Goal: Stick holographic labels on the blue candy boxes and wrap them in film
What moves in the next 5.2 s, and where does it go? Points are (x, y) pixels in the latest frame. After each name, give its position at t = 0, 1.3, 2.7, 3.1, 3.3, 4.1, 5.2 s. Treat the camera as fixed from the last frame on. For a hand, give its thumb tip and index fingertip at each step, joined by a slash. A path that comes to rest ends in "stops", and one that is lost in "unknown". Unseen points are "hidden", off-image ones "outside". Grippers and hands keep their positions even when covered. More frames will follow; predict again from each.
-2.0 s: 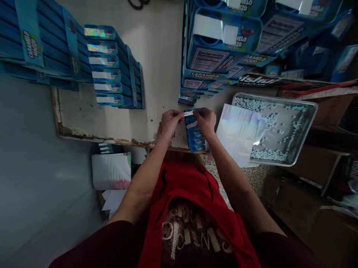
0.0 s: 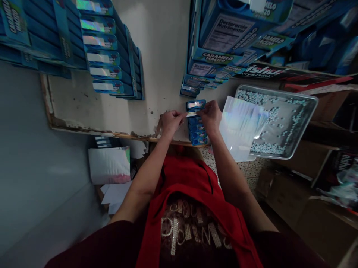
holographic label strip: hidden hidden (245, 123) (242, 129) (227, 132) (190, 122) (195, 121)
holographic label strip: hidden hidden (243, 140) (246, 147) (234, 146) hidden (203, 132)
left hand: (187, 113)/(184, 117) (233, 106)/(237, 100) (240, 102)/(235, 100) (241, 125)/(228, 126) (226, 131)/(215, 133) (186, 121)/(183, 126) (186, 127)/(183, 127)
right hand: (200, 112)/(205, 107) (233, 120)/(233, 118) (250, 127)/(247, 130) (250, 132)/(246, 135) (237, 133)/(234, 137) (198, 120)/(199, 121) (208, 116)/(211, 121)

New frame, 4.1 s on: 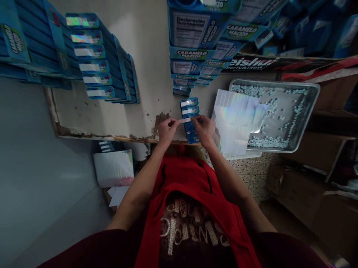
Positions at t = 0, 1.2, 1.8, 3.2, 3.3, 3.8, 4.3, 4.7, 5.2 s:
holographic label strip: hidden (197, 129) (187, 131) (189, 127) stops
holographic label strip: hidden hidden hidden hidden hidden hidden hidden (229, 106) (244, 124)
holographic label strip: hidden hidden hidden hidden hidden hidden hidden (225, 113) (244, 136)
left hand: (180, 120)/(178, 125) (180, 126)/(178, 126) (184, 131)/(178, 134) (183, 124)/(178, 127) (178, 121)/(175, 122) (229, 100)/(232, 94) (231, 96)/(234, 99) (227, 96)/(228, 99) (247, 99)/(236, 107)
right hand: (192, 117)/(194, 119) (200, 113)/(205, 118) (193, 128)/(201, 127) (197, 123)/(200, 122) (203, 123)/(202, 121) (226, 129)/(225, 127) (239, 100)/(236, 93) (233, 113)/(229, 110) (249, 128)/(247, 131)

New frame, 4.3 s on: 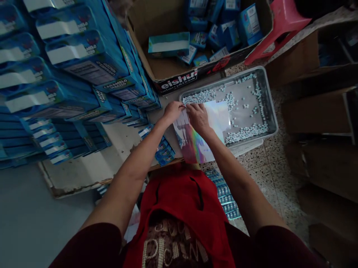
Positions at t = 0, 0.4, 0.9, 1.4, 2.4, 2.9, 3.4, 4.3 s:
holographic label sheets: (200, 132) (200, 130) (196, 125) stops
holographic label strip: hidden (183, 119) (189, 135) (175, 159) (160, 157) stops
holographic label strip: hidden (183, 126) (193, 146) (181, 167) (168, 164) (169, 163) (169, 164) (162, 165)
left hand: (183, 109)/(186, 110) (180, 110)/(182, 112) (184, 112)/(185, 119) (172, 159)/(169, 159) (155, 158)/(154, 160) (158, 156)/(156, 155) (150, 159)/(152, 161) (158, 166)/(157, 170)
right hand: (189, 111)/(185, 106) (189, 123)/(186, 121) (193, 137)/(196, 139) (177, 159)/(182, 160) (165, 152)/(168, 153) (166, 152)/(171, 149) (166, 150)/(172, 150) (167, 160)/(170, 156)

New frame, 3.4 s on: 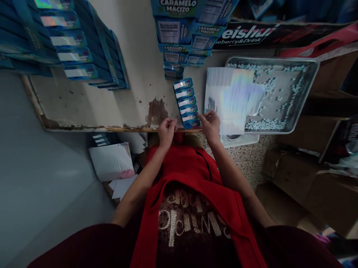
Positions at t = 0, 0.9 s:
holographic label strip: (195, 130) (187, 128)
left hand: (177, 118)/(175, 121) (183, 128)/(180, 131)
right hand: (198, 113)/(202, 116) (194, 124)/(198, 122)

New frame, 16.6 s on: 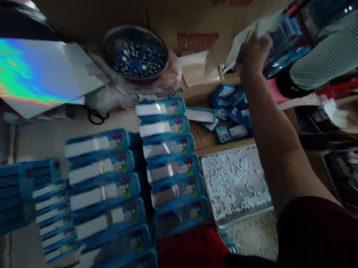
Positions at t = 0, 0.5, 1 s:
clear wrapping film sheets: (242, 41) (208, 136) (188, 194)

